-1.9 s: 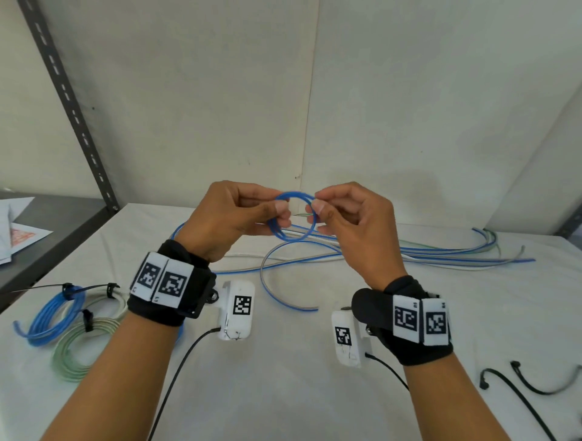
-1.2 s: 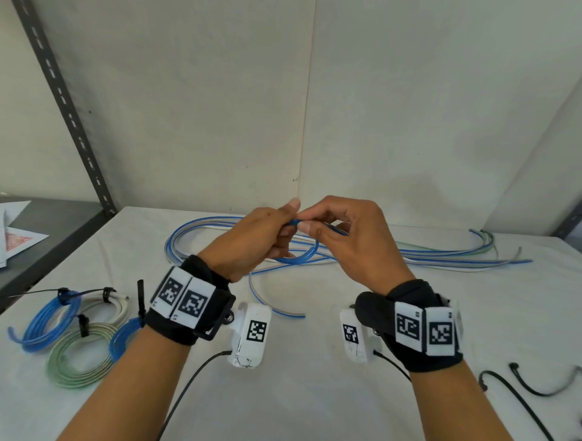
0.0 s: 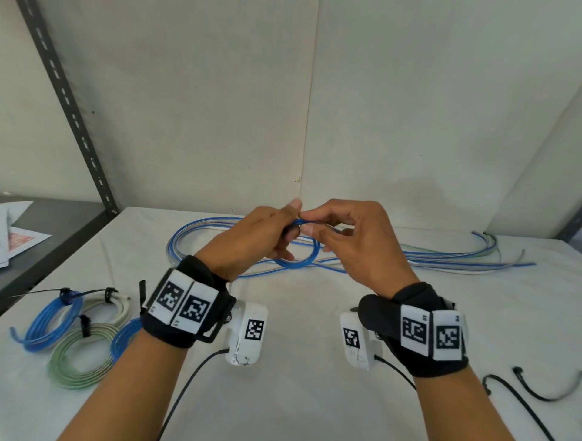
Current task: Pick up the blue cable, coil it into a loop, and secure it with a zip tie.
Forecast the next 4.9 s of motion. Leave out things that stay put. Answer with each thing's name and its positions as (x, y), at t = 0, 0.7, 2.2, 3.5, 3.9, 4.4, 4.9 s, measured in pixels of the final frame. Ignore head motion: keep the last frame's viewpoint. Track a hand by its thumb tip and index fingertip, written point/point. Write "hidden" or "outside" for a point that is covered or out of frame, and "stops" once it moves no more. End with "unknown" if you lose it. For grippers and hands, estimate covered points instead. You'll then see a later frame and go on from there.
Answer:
blue cable: (304, 263) (285, 179) (299, 157) (288, 253) (282, 184) (282, 177) (299, 260)
left hand: (296, 196)/(288, 237) (250, 163)/(250, 194) (271, 174)/(280, 172) (288, 186)/(272, 220) (263, 165)/(248, 196) (251, 163)/(249, 196) (291, 199)/(287, 228)
right hand: (306, 224)/(301, 218) (300, 209)/(306, 203) (328, 193)/(334, 188) (302, 213)/(299, 205) (304, 205)/(305, 194) (297, 208)/(305, 203) (309, 216)/(303, 211)

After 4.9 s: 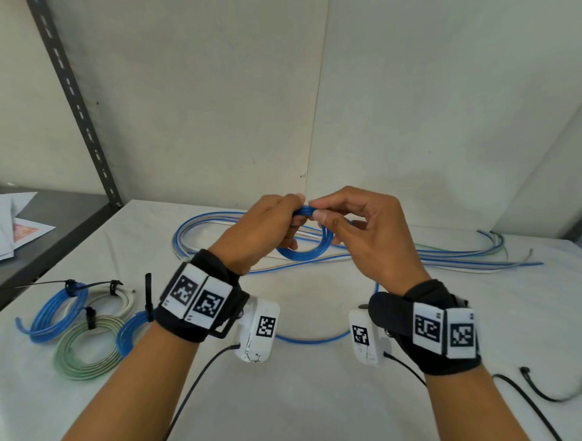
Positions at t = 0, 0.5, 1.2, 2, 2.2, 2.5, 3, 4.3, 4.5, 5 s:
blue cable: (307, 256) (290, 171) (302, 258) (304, 233) (306, 240) (302, 234) (302, 225) (295, 259) (304, 233) (295, 172)
left hand: (300, 193)/(296, 223) (260, 165)/(261, 189) (298, 190)/(291, 229) (296, 175)/(300, 200) (295, 208)/(298, 204) (293, 201)/(294, 196) (289, 188)/(292, 183) (301, 183)/(289, 223) (280, 165)/(275, 203) (260, 157)/(269, 192)
right hand: (319, 211)/(313, 205) (316, 199)/(316, 196) (311, 220)/(308, 215) (323, 201)/(327, 177) (326, 206)/(325, 185) (333, 195)/(331, 186) (338, 194)/(337, 193) (314, 222)/(307, 204) (326, 204)/(320, 196) (308, 207)/(315, 201)

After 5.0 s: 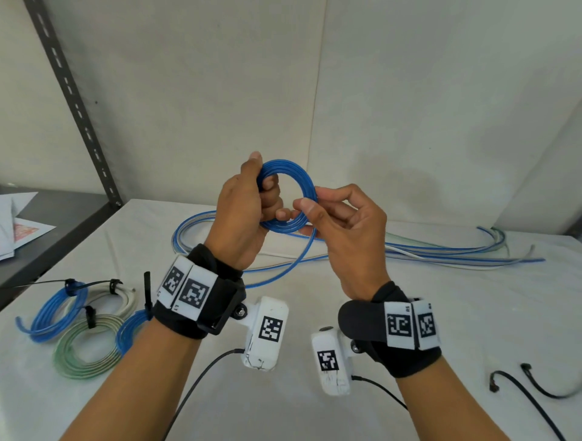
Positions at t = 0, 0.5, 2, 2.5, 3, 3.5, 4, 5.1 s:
blue cable: (293, 169) (308, 254) (302, 261) (315, 254) (291, 238) (311, 205) (311, 196) (313, 195)
left hand: (258, 154)/(267, 190) (297, 185)/(301, 222) (301, 193)/(292, 226) (300, 183)/(293, 218) (273, 155)/(275, 196) (289, 185)/(290, 175) (293, 180)/(296, 171) (294, 186)/(295, 175)
right hand: (307, 204)/(314, 197) (321, 213)/(322, 203) (313, 224)/(313, 214) (338, 190)/(337, 183) (310, 212)/(315, 195) (335, 194)/(343, 171) (330, 193)/(347, 158) (336, 193)/(341, 170)

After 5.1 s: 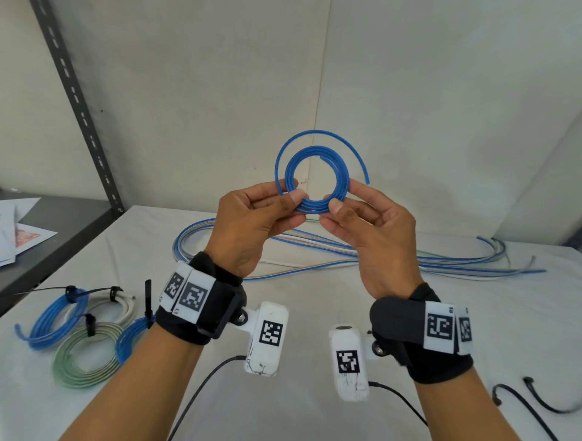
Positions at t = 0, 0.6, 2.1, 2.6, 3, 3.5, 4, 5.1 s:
blue cable: (315, 206) (311, 238) (306, 221) (316, 216) (322, 216) (308, 264) (300, 257) (310, 271)
left hand: (296, 196)/(297, 185) (284, 195)/(292, 191) (286, 187)/(293, 190) (292, 184)/(301, 184) (305, 191)/(311, 186) (297, 193)/(305, 226) (285, 188)/(295, 216) (309, 200)/(299, 224)
right hand: (337, 204)/(342, 181) (324, 220)/(325, 200) (349, 196)/(343, 185) (343, 196)/(352, 195) (346, 196)/(356, 191) (321, 220)/(322, 210) (314, 220)/(324, 210) (336, 210)/(340, 203)

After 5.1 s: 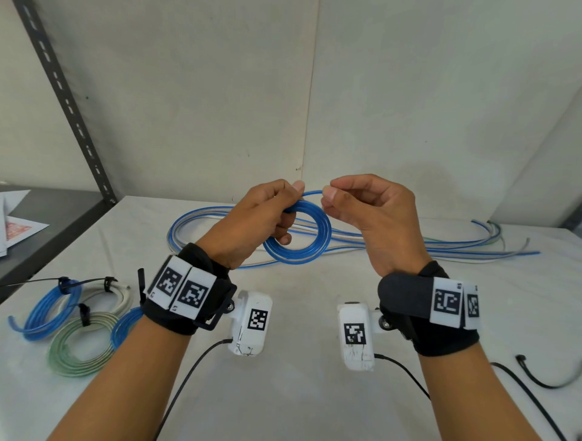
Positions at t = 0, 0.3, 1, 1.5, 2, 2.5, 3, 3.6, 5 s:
blue cable: (304, 256) (298, 253) (316, 226) (312, 223) (324, 293) (408, 370) (400, 366) (288, 291) (252, 300)
black zip tie: hidden hidden hidden hidden hidden (520, 387) (528, 394) (316, 241) (255, 252)
left hand: (302, 184)/(291, 208) (295, 182)/(285, 205) (294, 197)/(301, 190) (291, 188)/(294, 181) (331, 213)/(323, 251) (405, 303)/(387, 328) (390, 296)/(375, 321) (269, 240)/(272, 263) (236, 249)/(241, 264)
right hand: (329, 194)/(334, 186) (317, 202)/(317, 198) (347, 185)/(349, 178) (343, 187)/(347, 180) (342, 242)/(344, 235) (475, 347)/(467, 337) (509, 362)/(504, 357) (318, 280)/(304, 268) (250, 259)/(249, 264)

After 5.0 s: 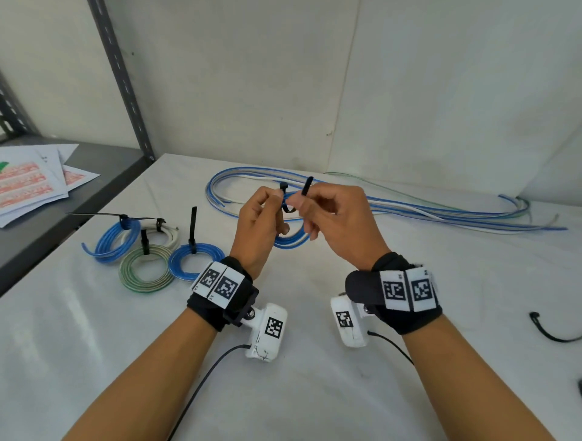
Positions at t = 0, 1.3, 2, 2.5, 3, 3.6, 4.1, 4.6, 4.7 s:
blue cable: (291, 241) (299, 229) (314, 246) (314, 265) (301, 254) (295, 246) (280, 236) (301, 202) (303, 193)
black zip tie: (301, 193) (312, 209) (322, 208) (314, 212) (290, 203) (288, 196) (296, 202) (322, 183) (321, 181)
left hand: (279, 195)/(282, 209) (298, 192)/(309, 197) (311, 204)/(316, 216) (302, 208)/(293, 225) (289, 193)/(286, 212) (284, 185)/(267, 207) (287, 186)/(294, 210) (317, 206)/(311, 181) (306, 201)/(313, 187)
right hand: (295, 201)/(293, 207) (312, 188)/(313, 191) (325, 181)/(323, 182) (328, 182)/(328, 180) (303, 198)/(300, 199) (302, 198)/(298, 197) (306, 202)/(307, 204) (331, 178)/(331, 184) (326, 176)/(327, 183)

